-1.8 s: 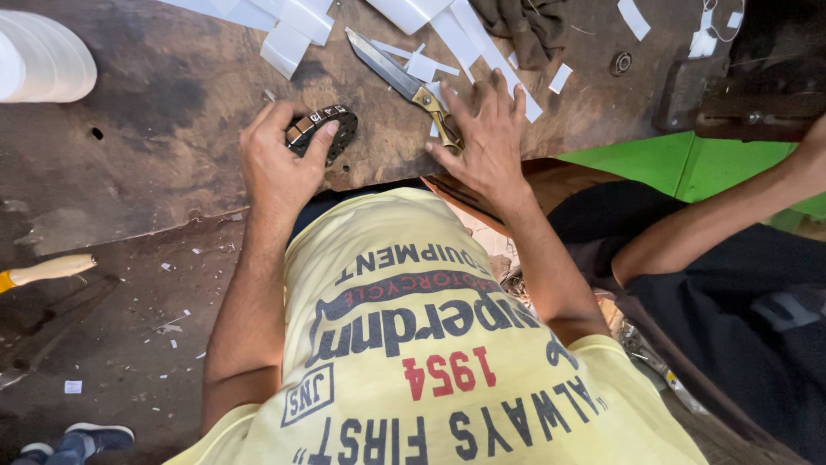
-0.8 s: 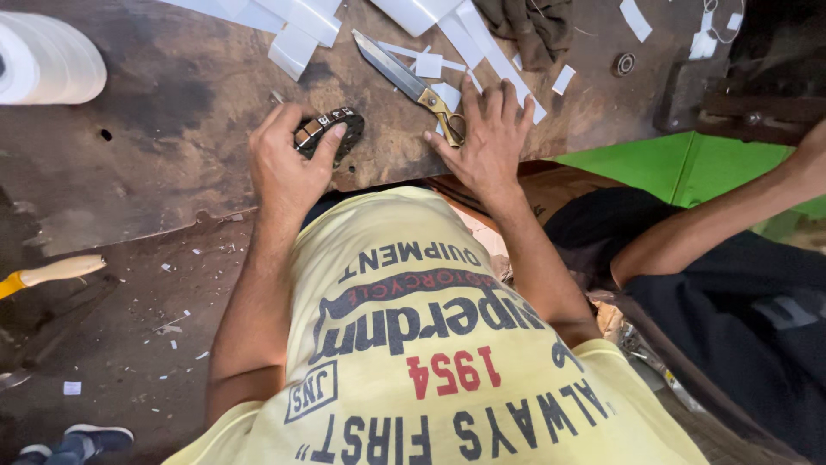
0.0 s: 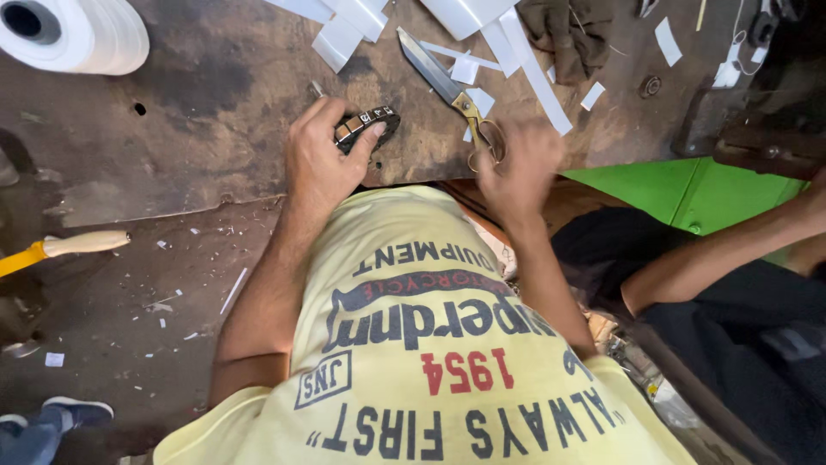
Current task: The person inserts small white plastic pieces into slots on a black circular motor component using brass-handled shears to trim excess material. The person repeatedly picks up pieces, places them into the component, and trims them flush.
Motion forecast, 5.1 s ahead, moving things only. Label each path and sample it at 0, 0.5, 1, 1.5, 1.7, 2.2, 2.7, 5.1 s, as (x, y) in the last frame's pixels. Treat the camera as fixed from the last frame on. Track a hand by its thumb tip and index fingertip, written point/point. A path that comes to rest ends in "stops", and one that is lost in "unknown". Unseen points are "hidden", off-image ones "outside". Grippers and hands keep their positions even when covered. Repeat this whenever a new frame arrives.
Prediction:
brass-handled shears: (461, 102) (494, 82) (550, 73) stops
thin white plastic strip: (460, 57) (460, 57) (442, 81) hidden hidden hidden hidden hidden
narrow white plastic sliver: hidden (442, 81) (424, 109) hidden hidden hidden hidden hidden
left hand: (379, 128)/(356, 118) (377, 132)/(353, 120) (379, 130)/(356, 117) (388, 127)/(365, 121) (391, 124)/(368, 116) (387, 124)/(376, 104) (391, 124)/(382, 101) unknown
right hand: (484, 150)/(499, 124) (498, 93)/(510, 74) (422, 135)/(438, 83) (445, 192)/(449, 165) (462, 175)/(481, 149) (472, 136)/(477, 134) (445, 96)/(448, 67) outside

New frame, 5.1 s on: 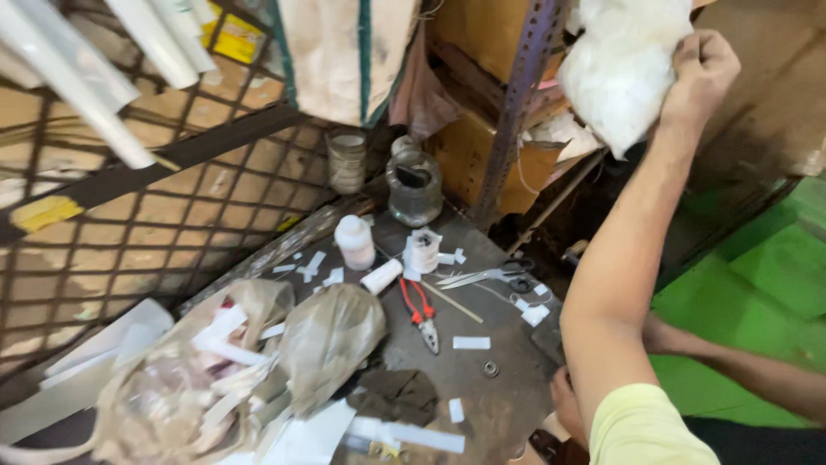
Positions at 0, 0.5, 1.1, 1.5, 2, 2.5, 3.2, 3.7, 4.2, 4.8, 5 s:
translucent white plastic bag: (625, 67) (365, 319) (291, 406) (268, 421) (301, 413) (306, 412) (277, 437) (282, 446) stops
bunch of small white plastic pieces: hidden hidden hidden hidden hidden hidden hidden (335, 364) (391, 426) (378, 423) (378, 423)
right hand: (688, 37)/(678, 53) (400, 297)/(402, 294) (314, 425)/(322, 378) (294, 405)/(286, 380) (344, 395)/(331, 399) (323, 403)/(310, 395) (302, 411)/(282, 405) (330, 370)/(323, 366) (399, 433)/(373, 410) (418, 397)/(409, 390) (402, 416)/(394, 406)

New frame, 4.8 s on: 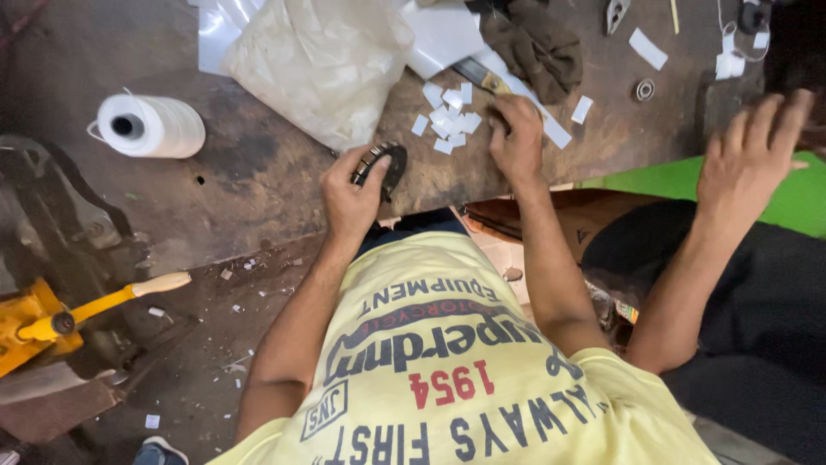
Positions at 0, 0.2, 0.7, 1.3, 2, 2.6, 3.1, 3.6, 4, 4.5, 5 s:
black circular motor component: (382, 169) (370, 162) (342, 159) (346, 169) (347, 164) (343, 167) (340, 167) (342, 167) (340, 168) (349, 163) (349, 165)
small white plastic piece: hidden hidden (405, 141) (350, 154) (349, 157) hidden hidden hidden hidden hidden hidden
small white plastic piece: hidden hidden hidden hidden hidden hidden hidden (403, 130) (366, 151) (358, 150) (353, 152)
left hand: (384, 159)/(372, 146) (366, 154)/(354, 144) (320, 161)/(310, 144) (330, 168)/(334, 147) (339, 168)/(320, 135) (342, 160)/(304, 143) (338, 162)/(295, 143) (339, 165)/(296, 143) (337, 161)/(299, 147) (333, 145)/(327, 133) (331, 158)/(320, 130)
right hand: (492, 117)/(490, 104) (462, 124)/(462, 108) (403, 139)/(402, 124) (358, 155)/(359, 153) (358, 159)/(357, 151) (441, 97)/(435, 81) (440, 100)/(434, 87) (410, 142)/(406, 125) (375, 161)/(372, 147) (365, 160)/(362, 147) (357, 152)/(359, 152)

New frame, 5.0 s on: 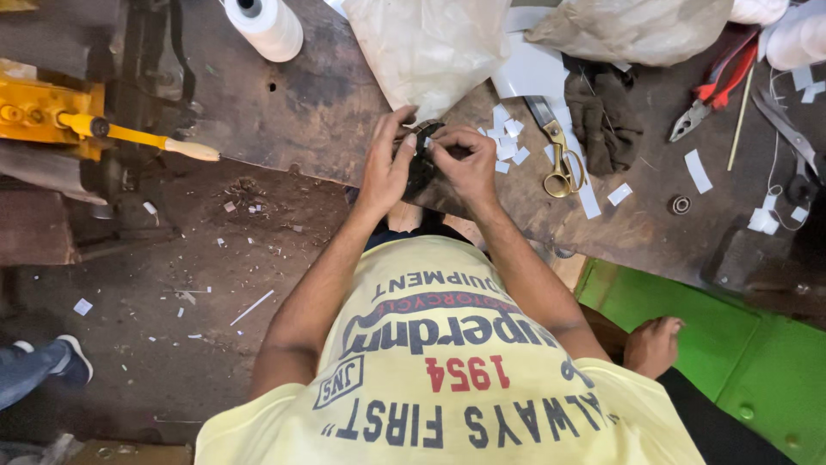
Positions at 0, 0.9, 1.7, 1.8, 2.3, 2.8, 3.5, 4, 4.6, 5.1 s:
black circular motor component: (423, 152) (421, 151) (433, 176) (443, 179) (442, 173) (426, 151) (423, 159) (405, 170) stops
small white plastic piece: (429, 143) (420, 143) hidden hidden hidden hidden (458, 148) (396, 119) (400, 116) (410, 120)
left hand: (411, 140)/(413, 111) (410, 141)/(404, 112) (432, 179)/(410, 147) (439, 193)/(425, 161) (435, 185)/(429, 154) (413, 142)/(400, 114) (417, 148)/(417, 130) (402, 122)/(402, 105) (406, 124)/(405, 107) (411, 122)/(413, 104)
right hand: (432, 145)/(434, 146) (426, 151)/(428, 143) (447, 167)/(445, 152) (454, 178)/(453, 165) (453, 175)/(455, 162) (427, 149)/(433, 144) (462, 150)/(466, 146) (515, 147)/(521, 128) (566, 195)/(579, 171) (561, 188)/(567, 168)

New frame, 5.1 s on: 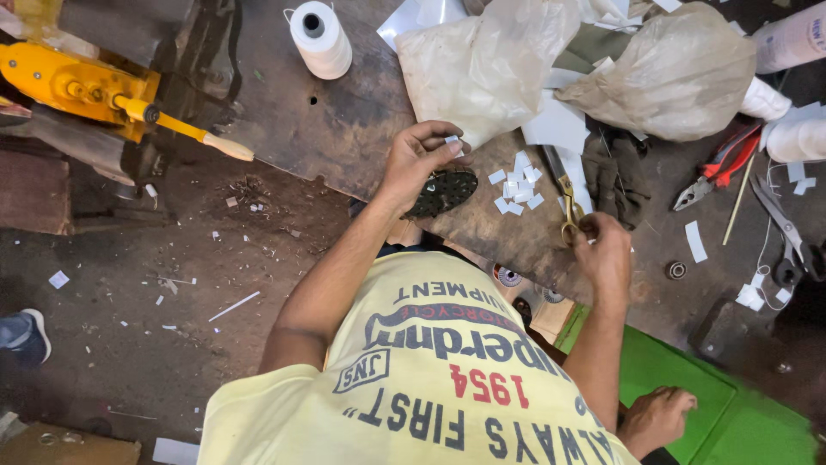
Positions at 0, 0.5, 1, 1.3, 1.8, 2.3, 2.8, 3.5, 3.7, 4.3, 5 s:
black circular motor component: (443, 191) (443, 191) (443, 191) (443, 191) (443, 191) (443, 191) (443, 191) (443, 191) (443, 191) (457, 181) (462, 181)
brass-handled shears: (565, 189) (568, 238) (486, 222) (484, 217) (479, 214) (479, 215) (481, 219) (588, 197) stops
small white plastic piece: (454, 145) (449, 143) (450, 141) (451, 135) (448, 134) (449, 137) (450, 142) (470, 183) (473, 178) (465, 176) (460, 180)
left hand: (456, 146)/(459, 131) (445, 133)/(453, 128) (446, 129)/(451, 122) (453, 138)/(455, 125) (455, 141)/(454, 129) (457, 144)/(456, 132) (461, 146)/(460, 136) (468, 186)/(473, 178) (458, 171)/(468, 148) (444, 175)/(462, 163) (453, 176)/(461, 151)
right hand: (577, 232)/(584, 215) (568, 262)/(568, 273) (535, 253)/(494, 262) (535, 245)/(492, 257) (521, 242)/(491, 255) (500, 249)/(494, 261) (492, 254)/(495, 261) (515, 199)/(512, 186) (476, 185)/(477, 164) (465, 190)/(471, 178) (471, 180)/(476, 180)

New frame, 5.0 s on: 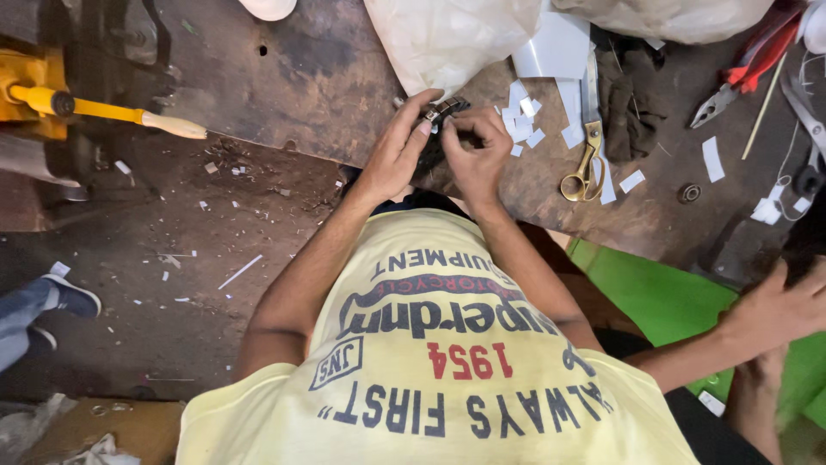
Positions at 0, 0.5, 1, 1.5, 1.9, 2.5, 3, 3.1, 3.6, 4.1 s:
small white plastic piece: hidden hidden (527, 133) (507, 129) (452, 125) (440, 117) stops
left hand: (426, 125)/(434, 93) (423, 131)/(430, 98) (436, 123)/(417, 82) (441, 123)/(429, 87) (431, 112)/(430, 94) (427, 118)/(428, 83) (425, 119)/(424, 84) (425, 118)/(424, 84) (422, 119)/(413, 82) (422, 120)/(417, 90)
right hand: (449, 126)/(455, 127) (448, 129)/(462, 114) (531, 139)/(540, 123) (511, 144)/(517, 126) (452, 140)/(457, 127) (443, 120)/(447, 121) (442, 126)/(444, 119) (439, 127)/(442, 119) (442, 120)/(452, 96) (443, 115)/(451, 100)

